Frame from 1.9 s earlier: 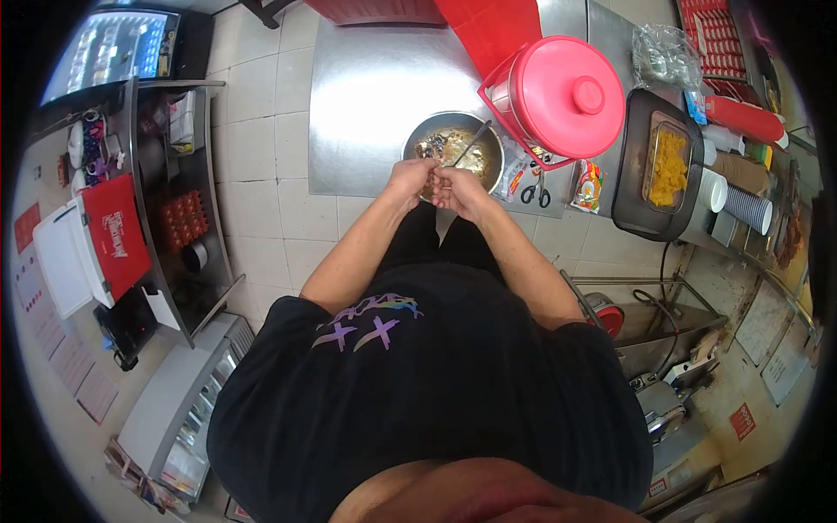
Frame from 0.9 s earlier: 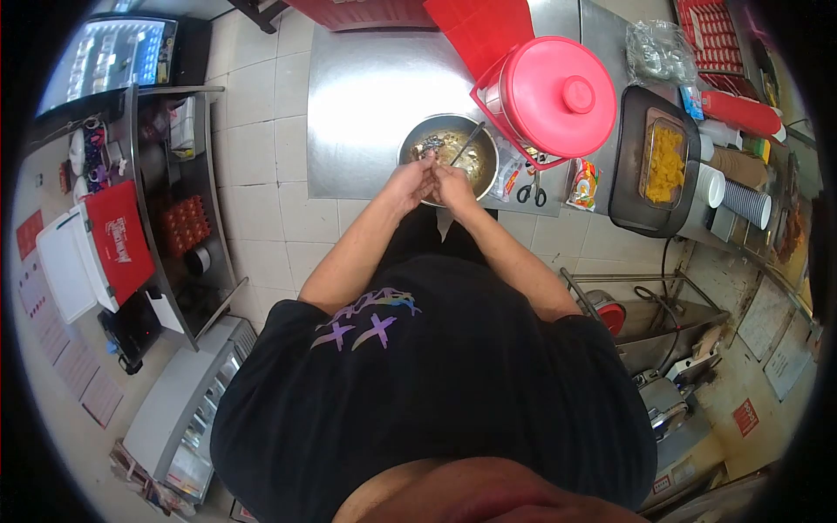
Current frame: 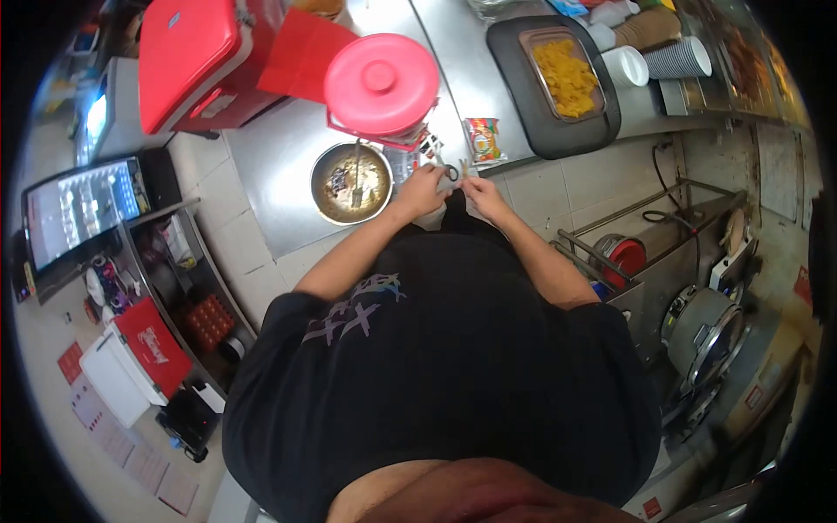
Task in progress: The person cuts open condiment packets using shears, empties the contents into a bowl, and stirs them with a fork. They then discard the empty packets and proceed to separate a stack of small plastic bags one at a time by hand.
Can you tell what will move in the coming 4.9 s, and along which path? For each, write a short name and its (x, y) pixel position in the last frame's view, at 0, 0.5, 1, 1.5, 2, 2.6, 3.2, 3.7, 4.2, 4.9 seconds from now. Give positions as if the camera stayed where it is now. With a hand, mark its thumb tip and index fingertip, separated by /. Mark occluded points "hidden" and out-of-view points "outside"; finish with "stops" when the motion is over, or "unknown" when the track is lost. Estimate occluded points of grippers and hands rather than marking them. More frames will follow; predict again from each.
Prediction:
colorful noodle wrapper: (484, 140) (490, 133) (491, 131) (484, 132) (486, 127) (494, 113) (503, 101) (510, 91) (498, 178) (558, 168)
colorful noodle wrapper: (403, 163) (403, 163) (403, 163) (403, 163) (403, 163) (403, 163) (361, 243) (353, 256) (319, 295) (502, 199)
squeezed clear sauce sachet: (464, 174) (497, 165) (497, 154) hidden hidden hidden hidden hidden hidden hidden
left hand: (452, 196)/(446, 174) (485, 155)/(489, 131) (491, 152)/(486, 128) (483, 161)/(474, 141) (379, 241)/(387, 247) (396, 256)/(398, 261) (379, 237)/(375, 239) (372, 252)/(370, 254) (338, 293)/(334, 276) (464, 213)/(490, 205)
right hand: (463, 183)/(457, 190) (500, 178)/(496, 186) (500, 163)/(499, 175) (496, 142)/(506, 148) (495, 135)/(505, 129) (494, 119)/(491, 112) (521, 105)/(523, 106) (510, 108)/(511, 105) (504, 166)/(495, 168) (586, 191)/(591, 188)

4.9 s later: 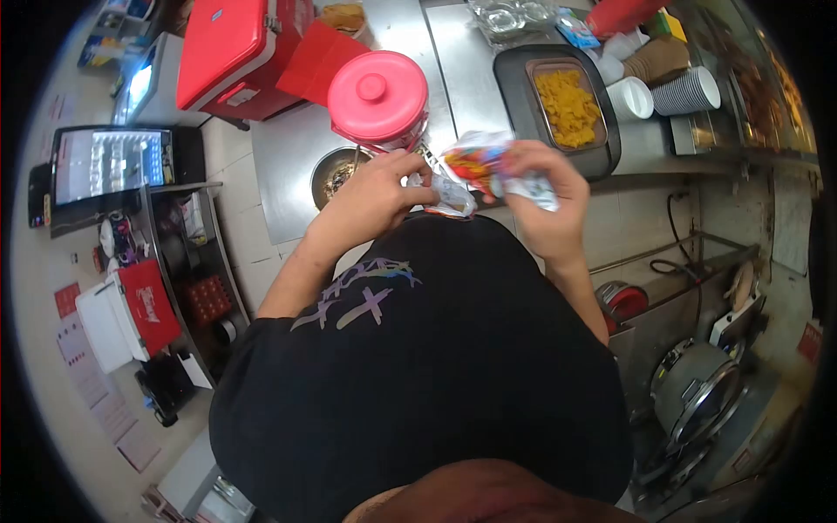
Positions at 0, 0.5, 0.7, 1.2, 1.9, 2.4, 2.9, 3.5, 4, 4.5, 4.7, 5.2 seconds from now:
three-part sauce sachet strip: (421, 158) (421, 158) (421, 158) (421, 158) (421, 158) (421, 158) (421, 158) (421, 158) (420, 158) (419, 165) (434, 175) (391, 198)
colorful noodle wrapper: (494, 166) (446, 186) (424, 196) (421, 186) (416, 199) (463, 210) (467, 229) (455, 224) (483, 134) (482, 126) stops
colorful noodle wrapper: (445, 196) (406, 198) (368, 193) (347, 191) hidden hidden hidden hidden hidden hidden hidden hidden
left hand: (404, 204)/(428, 199) (384, 210)/(411, 204) (367, 213)/(388, 207) (350, 211)/(368, 203) (396, 216)/(397, 205) (449, 226)/(455, 225) (460, 229)/(463, 229) (437, 232)/(438, 227) (427, 159)/(411, 150) (420, 158)/(415, 158) (432, 177)/(420, 175) (379, 189)/(380, 189)
right hand: (508, 181)/(513, 178) (446, 188)/(460, 186) (414, 189)/(417, 180) (410, 178)/(401, 163) (405, 219)/(426, 205) (474, 242)/(483, 216) (488, 259)/(491, 241) (439, 229)/(449, 221) (472, 155)/(487, 136) (471, 195)/(474, 184) (446, 181)/(449, 162) (386, 189)/(387, 182)

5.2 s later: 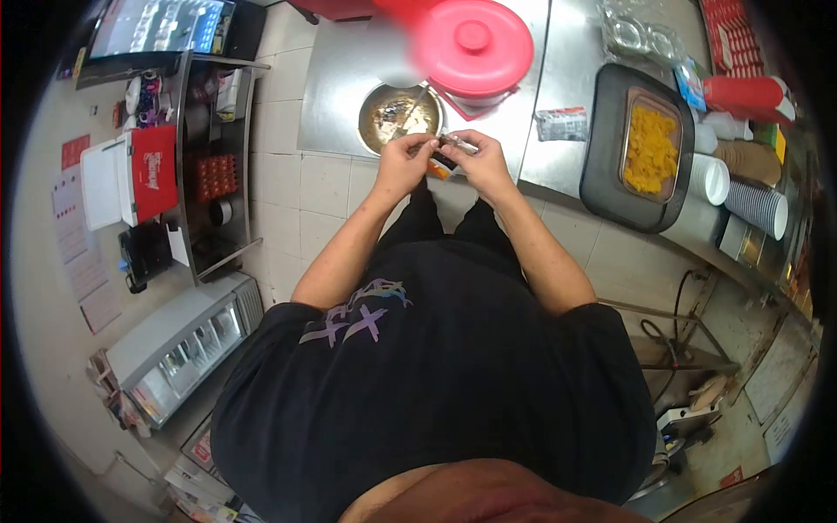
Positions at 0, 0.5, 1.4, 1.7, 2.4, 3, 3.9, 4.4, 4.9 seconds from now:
three-part sauce sachet strip: (445, 158) (290, 179) (178, 265) (255, 220) (320, 282) (361, 222) (235, 194) (285, 175) (328, 194)
left hand: (437, 145)/(437, 144) (286, 179)/(291, 176) (188, 232)/(187, 221) (206, 211)/(209, 204) (286, 204)/(341, 160) (374, 206)/(387, 196) (234, 184)/(237, 176) (287, 157)/(295, 148) (344, 173)/(352, 168)
right hand: (444, 148)/(448, 140) (305, 168)/(311, 153) (169, 250)/(183, 247) (257, 204)/(260, 202) (350, 251)/(361, 249) (386, 208)/(391, 204) (380, 177)/(390, 156) (311, 177)/(316, 161) (355, 184)/(355, 177)

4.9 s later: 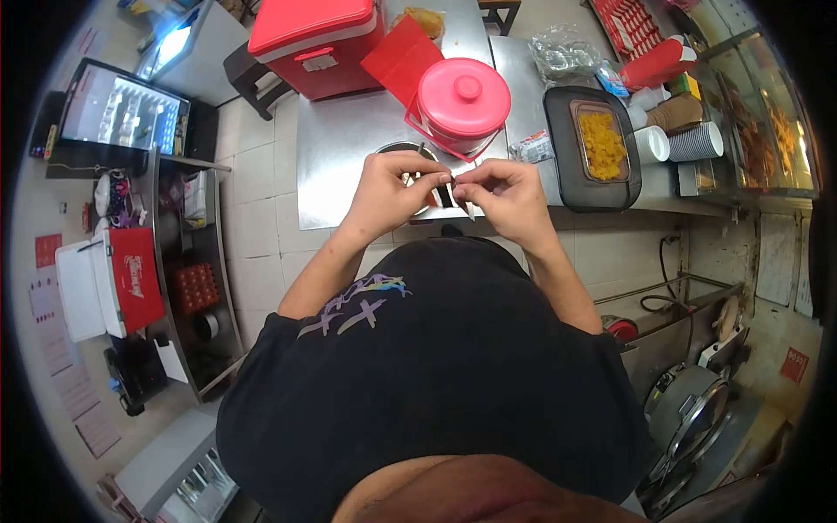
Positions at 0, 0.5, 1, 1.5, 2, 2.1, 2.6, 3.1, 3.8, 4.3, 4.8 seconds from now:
black-handled scissors: hidden hidden hidden (481, 193) (481, 193) (481, 193) (481, 193) (481, 193) (485, 189) (529, 187) (529, 135)
three-part sauce sachet strip: (447, 196) (448, 190) (444, 181) (512, 171) (502, 210) (482, 210) (469, 188) (428, 128) (280, 106) (412, 142) (456, 146)
left hand: (444, 185)/(446, 183) (443, 177)/(446, 176) (430, 179)/(434, 163) (366, 147)/(377, 145) (427, 164)/(432, 148) (436, 172)/(447, 146) (463, 170)/(471, 156) (406, 112)/(420, 114) (235, 108)/(257, 90) (373, 123)/(391, 121) (444, 168)/(443, 126)
right hand: (462, 188)/(459, 184) (466, 173)/(464, 169) (449, 191)/(450, 189) (532, 193)/(545, 199) (504, 184)/(510, 190) (499, 193)/(502, 196) (490, 184)/(492, 177) (489, 132)/(480, 145) (486, 199)/(495, 188) (524, 215)/(533, 168) (503, 157)/(552, 132)

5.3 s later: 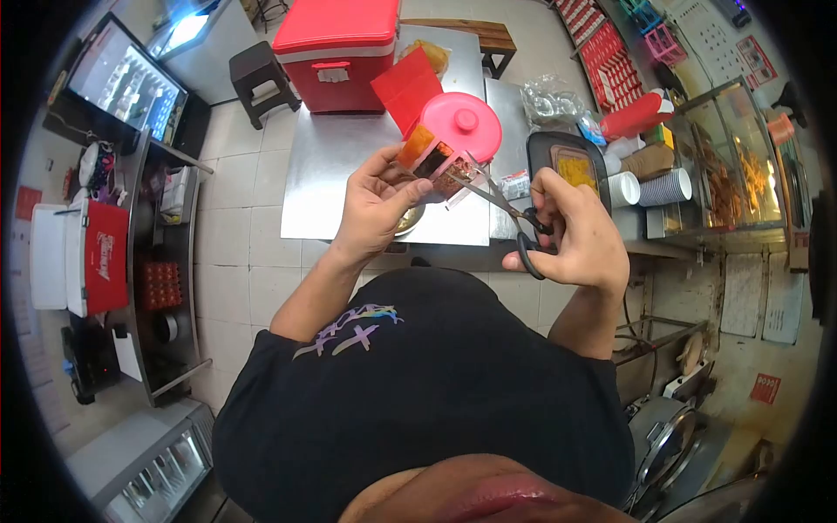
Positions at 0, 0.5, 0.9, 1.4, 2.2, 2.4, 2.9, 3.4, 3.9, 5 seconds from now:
black-handled scissors: (507, 209) (518, 225) (469, 223) (523, 212) (526, 175) (497, 160) (484, 157) (510, 168) (512, 167) (545, 183)
three-part sauce sachet strip: (437, 163) (449, 178) (408, 184) (463, 176) (472, 163) (451, 162) (446, 161) (469, 171) (474, 173) (504, 197)
left hand: (424, 185)/(418, 147) (440, 200)/(435, 155) (400, 212)/(389, 161) (449, 201)/(448, 149) (443, 146)/(462, 132) (423, 140)/(445, 133) (421, 139)/(446, 140) (451, 143)/(474, 146) (459, 144)/(483, 148) (502, 173)/(511, 186)
right hand: (512, 262)/(548, 215) (515, 274)/(554, 234) (477, 269)/(521, 225) (515, 253)/(565, 222) (518, 225)/(567, 194) (494, 213)/(545, 184) (484, 211)/(537, 182) (497, 218)/(550, 203) (494, 218)/(554, 199) (537, 207)/(563, 213)

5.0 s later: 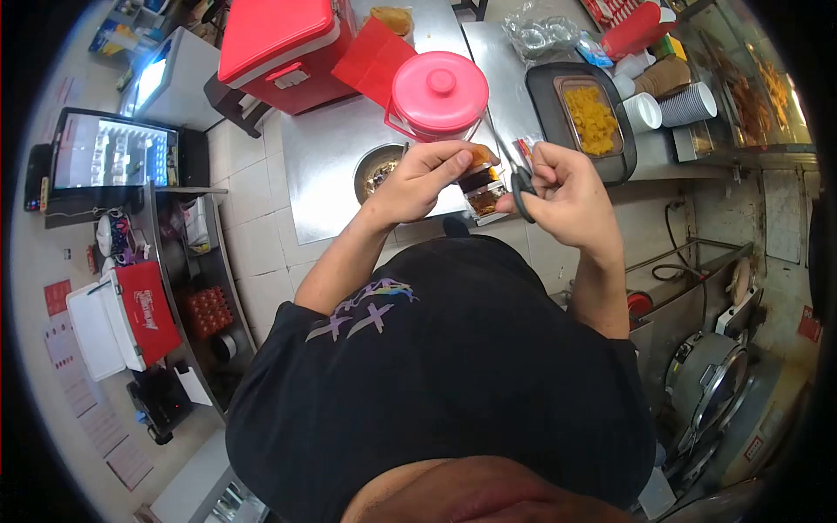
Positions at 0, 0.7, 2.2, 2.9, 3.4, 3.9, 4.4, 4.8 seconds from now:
black-handled scissors: (513, 170) (477, 176) (469, 177) stops
three-part sauce sachet strip: (480, 182) (377, 203) (379, 194) (380, 198) (378, 193) (384, 196) (377, 196) (374, 195)
left hand: (468, 155)/(488, 163) (356, 201)/(369, 194) (376, 192)/(378, 195) (375, 188)/(377, 190) (378, 189)/(381, 193) (386, 191)/(392, 193) (376, 191)/(381, 190) (376, 191)/(381, 190)
right hand: (520, 188)/(554, 190) (476, 189)/(478, 189) (380, 190)/(381, 190) (380, 189)/(381, 190) (377, 193)/(378, 193) (382, 194)/(384, 204) (378, 195)/(381, 197) (376, 194)/(379, 198)

